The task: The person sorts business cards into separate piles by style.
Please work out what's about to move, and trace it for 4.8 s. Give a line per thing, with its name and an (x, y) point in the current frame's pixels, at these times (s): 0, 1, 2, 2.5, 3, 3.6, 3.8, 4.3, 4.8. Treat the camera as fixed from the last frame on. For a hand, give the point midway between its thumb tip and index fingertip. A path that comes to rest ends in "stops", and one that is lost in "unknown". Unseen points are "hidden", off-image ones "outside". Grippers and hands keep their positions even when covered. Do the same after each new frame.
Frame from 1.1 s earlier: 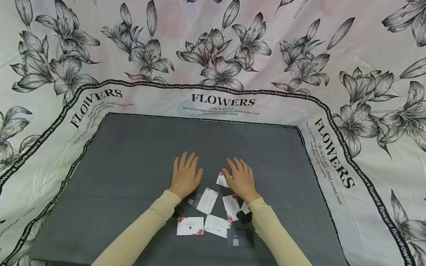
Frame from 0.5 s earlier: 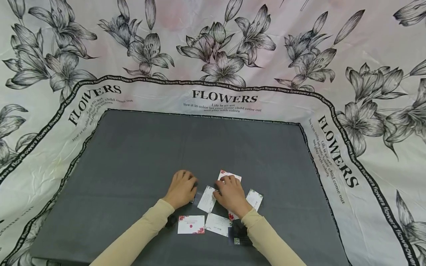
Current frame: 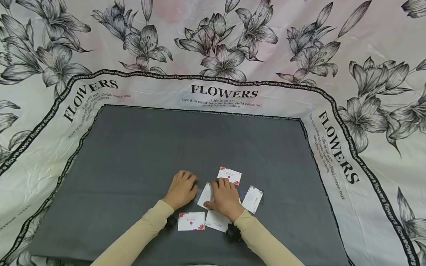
white card with green floral corners: (205, 196) (207, 195) (210, 194) (213, 194) (204, 167) (199, 162) stops
left hand: (201, 182) (206, 190) (207, 187) (209, 187) (200, 164) (195, 158) stops
right hand: (212, 193) (214, 190) (217, 190) (221, 188) (214, 161) (210, 157) stops

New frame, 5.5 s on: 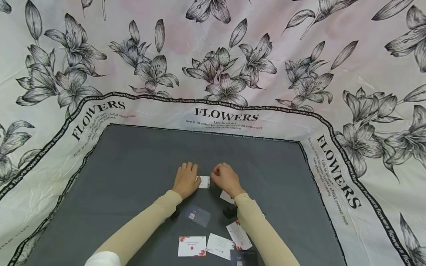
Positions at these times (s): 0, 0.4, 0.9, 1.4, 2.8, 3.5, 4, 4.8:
white card with green floral corners: (220, 246) (220, 246) (220, 246) (220, 246) (220, 231) (214, 220) (204, 191) (198, 181)
left hand: (202, 173) (209, 192) (230, 212) (231, 225) (217, 224) (212, 211) (196, 186) (191, 175)
right hand: (217, 174) (224, 193) (262, 218) (243, 233) (233, 227) (231, 215) (219, 185) (211, 175)

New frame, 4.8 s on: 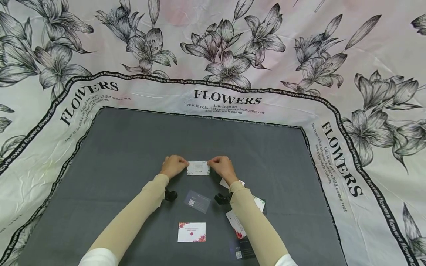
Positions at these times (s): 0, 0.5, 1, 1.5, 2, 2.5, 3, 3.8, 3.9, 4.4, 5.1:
left hand: (191, 163) (192, 163) (192, 162) (192, 163) (192, 163) (191, 162) (214, 179) (253, 206) (254, 207) (256, 210) (256, 204)
right hand: (212, 162) (212, 163) (212, 162) (212, 163) (213, 164) (215, 163) (233, 178) (266, 202) (265, 201) (262, 202) (265, 200)

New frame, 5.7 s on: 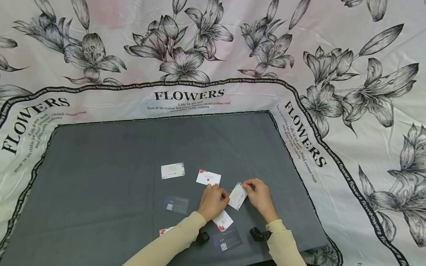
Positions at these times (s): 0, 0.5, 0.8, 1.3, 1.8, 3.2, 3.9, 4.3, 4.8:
white card with green floral corners: (238, 196) (215, 186) (187, 176) (170, 171) stops
left hand: (231, 197) (208, 180) (181, 172) (165, 165) (165, 165) (166, 164) (168, 165) (197, 170) (206, 174)
right hand: (246, 184) (230, 179) (202, 170) (186, 166) (185, 167) (187, 167) (195, 161) (215, 169) (218, 179)

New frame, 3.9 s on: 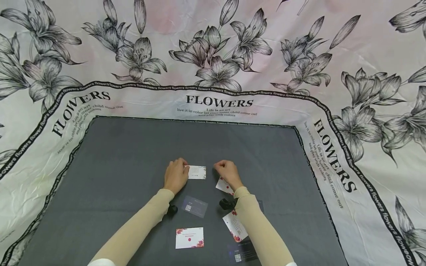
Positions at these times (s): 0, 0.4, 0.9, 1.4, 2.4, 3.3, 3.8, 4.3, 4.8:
white card with green floral corners: (196, 172) (208, 172) stops
white card with red floral corners: (224, 185) (229, 186) (231, 185) (229, 190) (223, 176) stops
left hand: (192, 165) (220, 175) (228, 180) (225, 183) (218, 169) (220, 166) (236, 200) (239, 211) (238, 213)
right hand: (218, 166) (237, 176) (239, 186) (238, 185) (232, 169) (233, 169) (252, 199) (250, 225) (245, 231)

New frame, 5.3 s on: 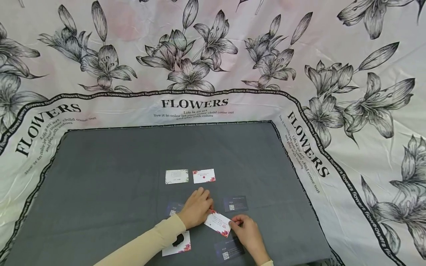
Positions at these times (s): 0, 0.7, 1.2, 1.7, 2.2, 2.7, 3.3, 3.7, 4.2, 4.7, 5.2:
white card with red floral corners: (218, 222) (215, 189) (205, 175) stops
left hand: (215, 208) (206, 183) (197, 172) (195, 171) (195, 172) (194, 171) (196, 171) (196, 170) (197, 170) (196, 161) (176, 192)
right hand: (234, 222) (229, 179) (217, 167) (216, 168) (216, 167) (215, 167) (216, 167) (215, 167) (216, 168) (222, 163) (207, 196)

